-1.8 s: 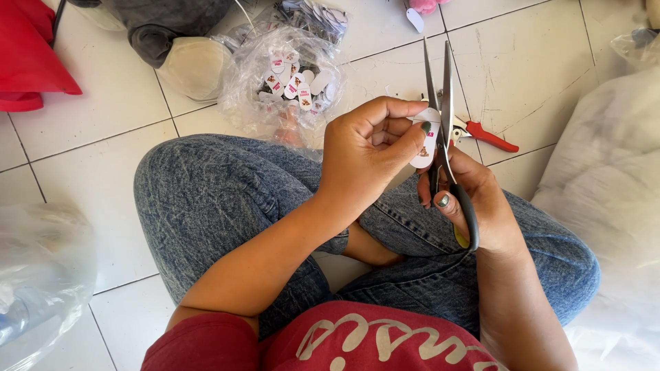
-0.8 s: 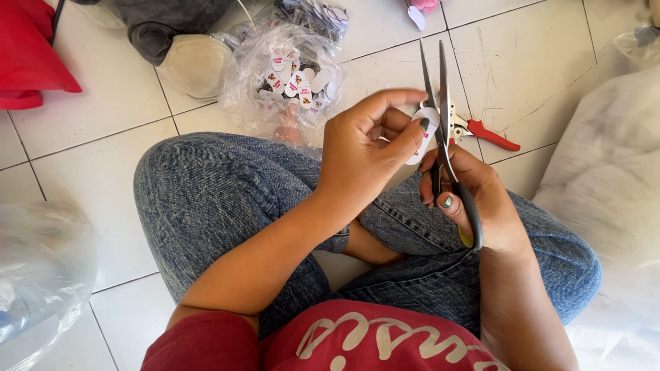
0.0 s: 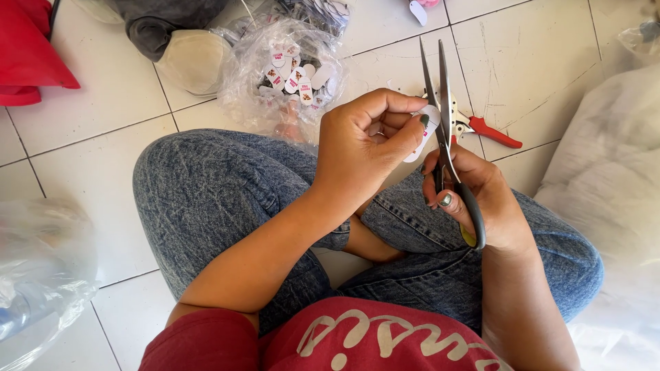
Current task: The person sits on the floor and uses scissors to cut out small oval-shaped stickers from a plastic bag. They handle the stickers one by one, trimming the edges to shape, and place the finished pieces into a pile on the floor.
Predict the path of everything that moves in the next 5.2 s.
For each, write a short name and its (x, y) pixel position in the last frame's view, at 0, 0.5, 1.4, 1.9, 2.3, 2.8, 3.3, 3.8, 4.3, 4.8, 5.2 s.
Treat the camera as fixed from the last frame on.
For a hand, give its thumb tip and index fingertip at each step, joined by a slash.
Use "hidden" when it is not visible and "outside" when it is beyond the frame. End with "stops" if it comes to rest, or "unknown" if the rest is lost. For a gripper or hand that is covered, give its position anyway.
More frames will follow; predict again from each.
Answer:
white oval printed sticker: (421, 133) (420, 132) (418, 122) (413, 123) (410, 123) (409, 117) (410, 122) (410, 125) (406, 117) stops
left hand: (422, 121)/(425, 107) (422, 119)/(426, 105) (424, 125)/(429, 109) (419, 123)/(427, 109) (416, 122)/(424, 110) (412, 114)/(415, 103) (413, 120)/(422, 111) (412, 123)/(418, 117) (414, 119)/(423, 108) (416, 120)/(381, 144) (418, 121)/(405, 140)
right hand: (439, 196)/(423, 172) (431, 198)/(419, 174) (439, 197)/(431, 173) (439, 201)/(431, 180) (438, 203)/(431, 183) (439, 203)/(429, 177) (447, 207)/(428, 179) stops

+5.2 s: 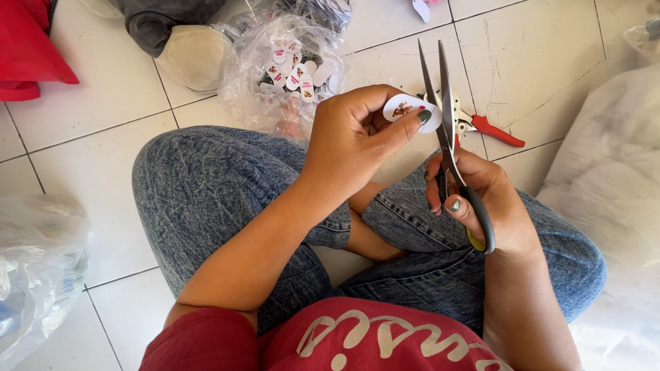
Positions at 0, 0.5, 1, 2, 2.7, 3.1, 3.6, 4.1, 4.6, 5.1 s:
black-handled scissors: (448, 148) (450, 147) (448, 150) (449, 147) (447, 149) (446, 151) (446, 149) (445, 147) (440, 143) (459, 135)
left hand: (422, 116)/(409, 136) (422, 116)/(415, 129) (425, 120)/(393, 144) (417, 117)/(418, 128) (424, 117)/(409, 90) (425, 118)/(412, 88) (419, 117)/(412, 88) (420, 116)/(411, 82) (417, 115)/(411, 78) (409, 111)/(409, 71)
right hand: (452, 203)/(428, 181) (454, 202)/(429, 181) (456, 207)/(427, 179) (449, 203)/(426, 175) (450, 205)/(428, 179) (443, 206)/(431, 182) (439, 205)/(431, 182) (438, 202)/(431, 182) (430, 195)/(430, 182) (437, 189)/(432, 157)

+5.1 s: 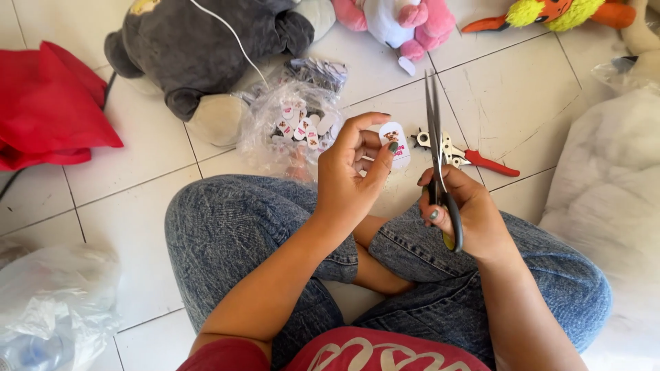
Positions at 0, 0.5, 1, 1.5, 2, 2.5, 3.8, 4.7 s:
black-handled scissors: (437, 165) (447, 194) (449, 189) (439, 179) (436, 176) (433, 175) (432, 180) (432, 182)
white oval printed sticker: (394, 145) (401, 154) (421, 176) (419, 171) (419, 170) (416, 173) (407, 172) (407, 175)
left hand: (389, 148)/(385, 118) (393, 158)/(383, 124) (415, 180)/(413, 148) (416, 173)/(413, 142) (417, 175)/(413, 147) (411, 172)/(410, 147) (401, 167)/(402, 148) (401, 171)/(405, 155)
right hand: (423, 212)/(419, 186) (485, 252)/(415, 210) (446, 248)/(415, 194) (431, 234)/(411, 198) (433, 229)/(415, 199) (433, 226)/(416, 204) (433, 233)/(410, 199) (433, 236)/(412, 202)

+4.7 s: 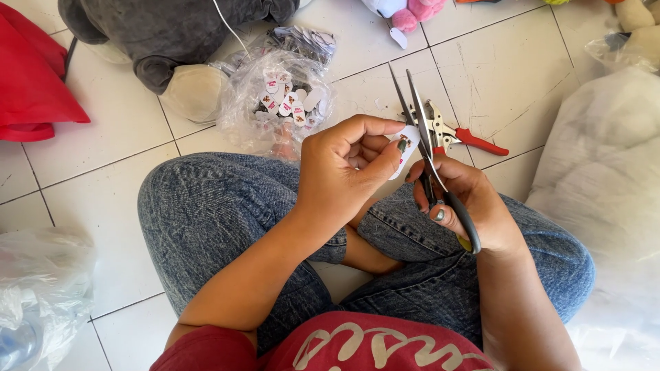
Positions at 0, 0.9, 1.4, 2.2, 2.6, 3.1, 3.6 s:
black-handled scissors: (428, 159) (423, 159) (424, 161) (436, 140) (455, 127) (451, 126) (444, 128)
white oval printed sticker: (402, 151) (387, 147) (386, 143) (378, 139) (381, 123) (380, 121) (341, 113)
left hand: (396, 147)/(401, 129) (386, 143)/(394, 127) (391, 139)/(390, 126) (381, 136)/(386, 122) (346, 107)/(361, 85) (337, 99)/(362, 79) (331, 95)/(339, 87)
right hand: (428, 215)/(406, 180) (421, 208)/(407, 183) (427, 219)/(404, 186) (429, 184)/(418, 166) (442, 158)/(432, 149) (432, 162)/(429, 150) (427, 160)/(424, 152)

